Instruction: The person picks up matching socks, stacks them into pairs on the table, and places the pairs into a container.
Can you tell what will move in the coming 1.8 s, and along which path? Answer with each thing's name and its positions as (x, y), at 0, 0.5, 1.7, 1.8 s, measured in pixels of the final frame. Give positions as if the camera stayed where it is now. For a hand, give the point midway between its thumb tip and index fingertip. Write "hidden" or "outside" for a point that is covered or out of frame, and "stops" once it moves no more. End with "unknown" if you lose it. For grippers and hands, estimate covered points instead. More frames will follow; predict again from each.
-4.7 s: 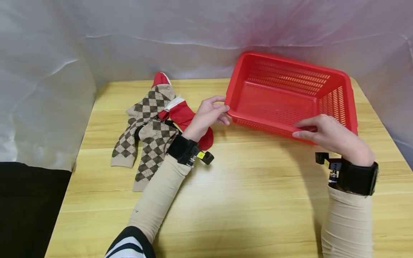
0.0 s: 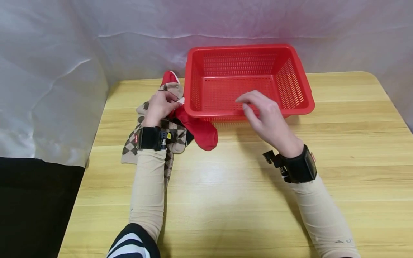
red Santa sock: (196, 125) (196, 125) (179, 95) (184, 95)
left hand: (176, 102) (174, 101) (182, 69) (191, 75)
right hand: (239, 104) (229, 115) (234, 107) (236, 103)

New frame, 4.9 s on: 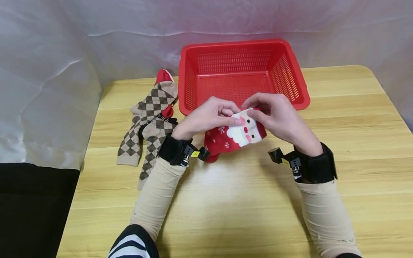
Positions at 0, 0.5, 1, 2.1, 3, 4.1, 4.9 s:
red Santa sock: (232, 135) (235, 140) (233, 145) (235, 143) (239, 138) stops
left hand: (240, 122) (238, 131) (238, 138) (227, 138) (233, 131) (230, 140) (229, 142)
right hand: (244, 111) (245, 127) (245, 138) (252, 133) (248, 119) (238, 134) (247, 137)

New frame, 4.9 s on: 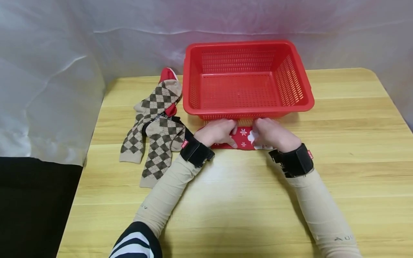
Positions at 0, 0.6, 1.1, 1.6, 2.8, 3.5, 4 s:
left hand: (232, 141) (227, 139) (222, 140) (218, 140) (209, 143) (208, 142) (213, 143)
right hand: (250, 137) (253, 138) (258, 141) (260, 136) (259, 137) (261, 141) (261, 141)

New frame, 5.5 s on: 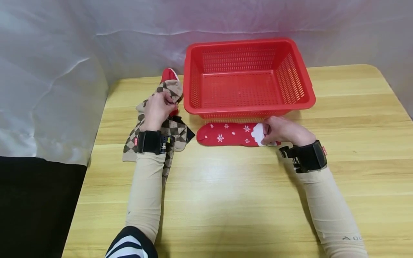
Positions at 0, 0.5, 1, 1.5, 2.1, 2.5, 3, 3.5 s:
red Santa sock: (169, 75) (170, 76) (170, 87) (167, 79) (161, 87) (167, 87) (214, 118) (228, 115)
left hand: (171, 104) (168, 106) (160, 91) (153, 75) (139, 60) (148, 61) (205, 84) (199, 86)
right hand: (260, 138) (261, 139) (260, 138) (261, 139) (262, 139) (259, 140) (217, 134) (241, 118)

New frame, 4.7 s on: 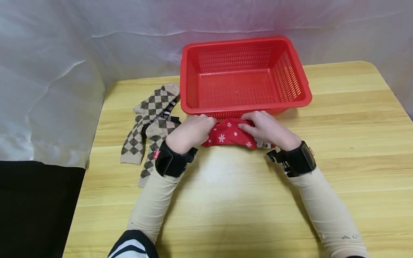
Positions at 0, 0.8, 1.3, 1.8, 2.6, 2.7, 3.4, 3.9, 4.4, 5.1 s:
red Santa sock: (231, 133) (235, 133) (236, 134) (235, 134) (237, 133) (237, 132) (241, 133) stops
left hand: (207, 130) (210, 123) (199, 131) (196, 131) (195, 131) (196, 133) (235, 137) stops
right hand: (237, 127) (247, 125) (256, 128) (254, 125) (263, 123) (263, 123) (264, 126) (261, 118) (266, 125) (270, 127)

